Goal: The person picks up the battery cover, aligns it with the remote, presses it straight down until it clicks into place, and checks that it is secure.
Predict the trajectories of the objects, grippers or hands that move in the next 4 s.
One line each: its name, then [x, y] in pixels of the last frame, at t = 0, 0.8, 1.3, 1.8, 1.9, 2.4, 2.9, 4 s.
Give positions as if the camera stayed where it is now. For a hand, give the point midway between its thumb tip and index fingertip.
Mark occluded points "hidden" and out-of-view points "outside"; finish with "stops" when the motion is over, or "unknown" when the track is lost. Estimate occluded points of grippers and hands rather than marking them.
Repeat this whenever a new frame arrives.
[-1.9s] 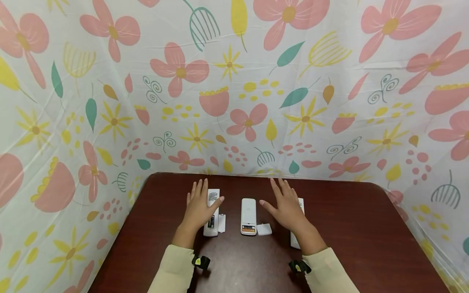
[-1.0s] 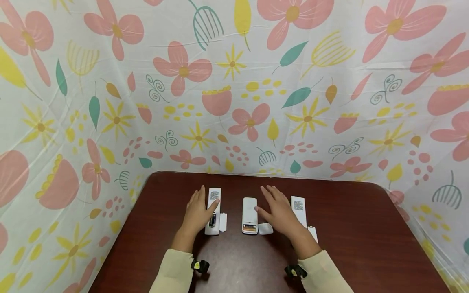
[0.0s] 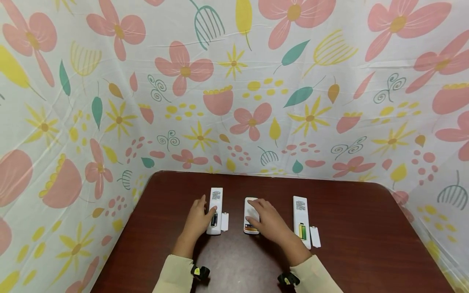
left hand: [218, 201] [219, 207] [220, 210] [221, 212] [222, 213] [223, 214] stops
right hand: [254, 210] [245, 216] [240, 217] [235, 219] [234, 219] stops

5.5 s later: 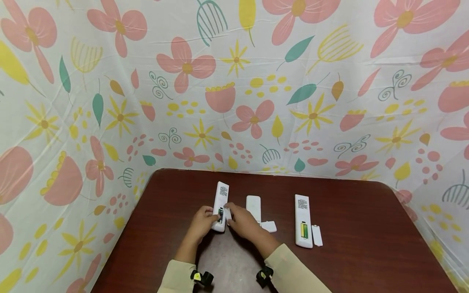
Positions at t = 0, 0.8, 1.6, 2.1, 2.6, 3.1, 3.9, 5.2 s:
long white remote control: [220, 206] [226, 202] [234, 200] [238, 199] [242, 200] [245, 201] stops
narrow white battery cover: [228, 214] [235, 210] [244, 208] [249, 204] [251, 202] [249, 206] [246, 211] [246, 211]
left hand: [225, 213] [229, 209] [237, 212] [240, 213] [244, 215] [247, 216] stops
right hand: [233, 214] [240, 209] [249, 206] [255, 202] [257, 200] [256, 202] [252, 207] [252, 209]

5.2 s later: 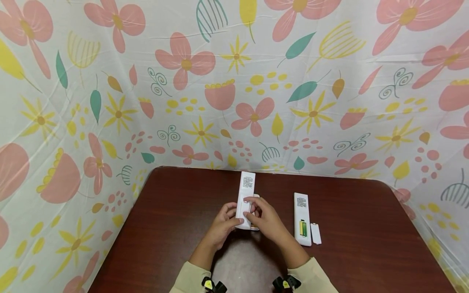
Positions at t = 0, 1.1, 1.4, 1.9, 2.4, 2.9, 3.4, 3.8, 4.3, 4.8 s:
right hand: [252, 207] [256, 197] stops

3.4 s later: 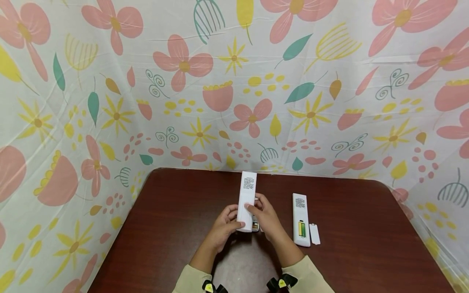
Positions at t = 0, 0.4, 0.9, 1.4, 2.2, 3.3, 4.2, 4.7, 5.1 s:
long white remote control: [247, 201] [247, 201] [247, 201] [243, 200] [240, 201] [236, 201] [229, 202] [226, 202] [224, 203]
narrow white battery cover: [245, 214] [245, 214] [245, 214] [242, 213] [239, 213] [235, 213] [229, 212] [226, 212] [224, 213]
left hand: [250, 216] [250, 215] [249, 213] [247, 212] [244, 212] [239, 212] [232, 210] [229, 209] [227, 209]
right hand: [255, 199] [255, 199] [255, 199] [255, 197] [256, 202] [249, 207] [242, 208] [239, 209] [237, 209]

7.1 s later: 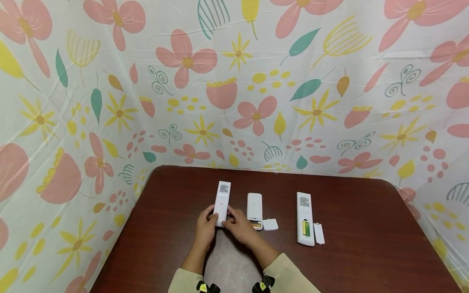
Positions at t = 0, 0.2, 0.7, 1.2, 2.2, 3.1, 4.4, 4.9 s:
right hand: [233, 215] [232, 215] [232, 216] [232, 216] [231, 217] [233, 216] [240, 209] [246, 208]

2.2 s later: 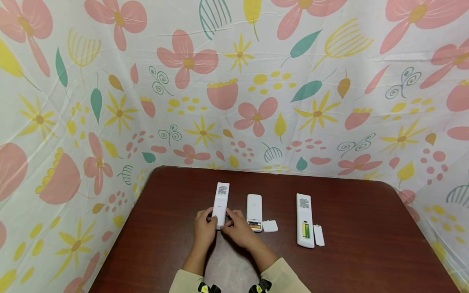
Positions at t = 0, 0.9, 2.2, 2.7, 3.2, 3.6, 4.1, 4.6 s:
left hand: [222, 212] [221, 212] [222, 208] [229, 208] [236, 210] [239, 211] [245, 214] [248, 216]
right hand: [231, 218] [232, 217] [240, 210] [246, 210] [254, 210] [261, 211] [273, 214] [275, 221]

